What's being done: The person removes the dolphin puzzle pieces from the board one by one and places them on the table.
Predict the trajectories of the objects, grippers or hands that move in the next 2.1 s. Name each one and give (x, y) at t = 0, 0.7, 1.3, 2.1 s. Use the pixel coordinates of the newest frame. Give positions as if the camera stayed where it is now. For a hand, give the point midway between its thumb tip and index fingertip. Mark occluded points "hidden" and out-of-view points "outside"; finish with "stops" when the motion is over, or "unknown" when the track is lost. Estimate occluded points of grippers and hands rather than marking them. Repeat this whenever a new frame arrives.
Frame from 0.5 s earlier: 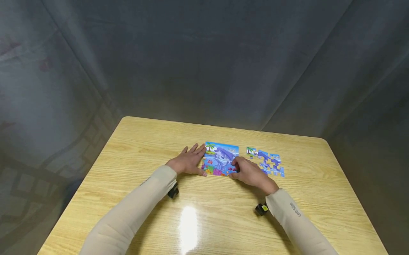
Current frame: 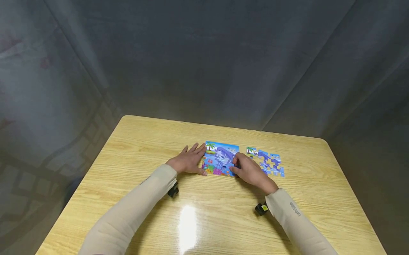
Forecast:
blue puzzle piece with red fish: (231, 169) (232, 167) (248, 168) (265, 170)
right hand: (234, 168) (240, 167) (257, 169) (275, 173)

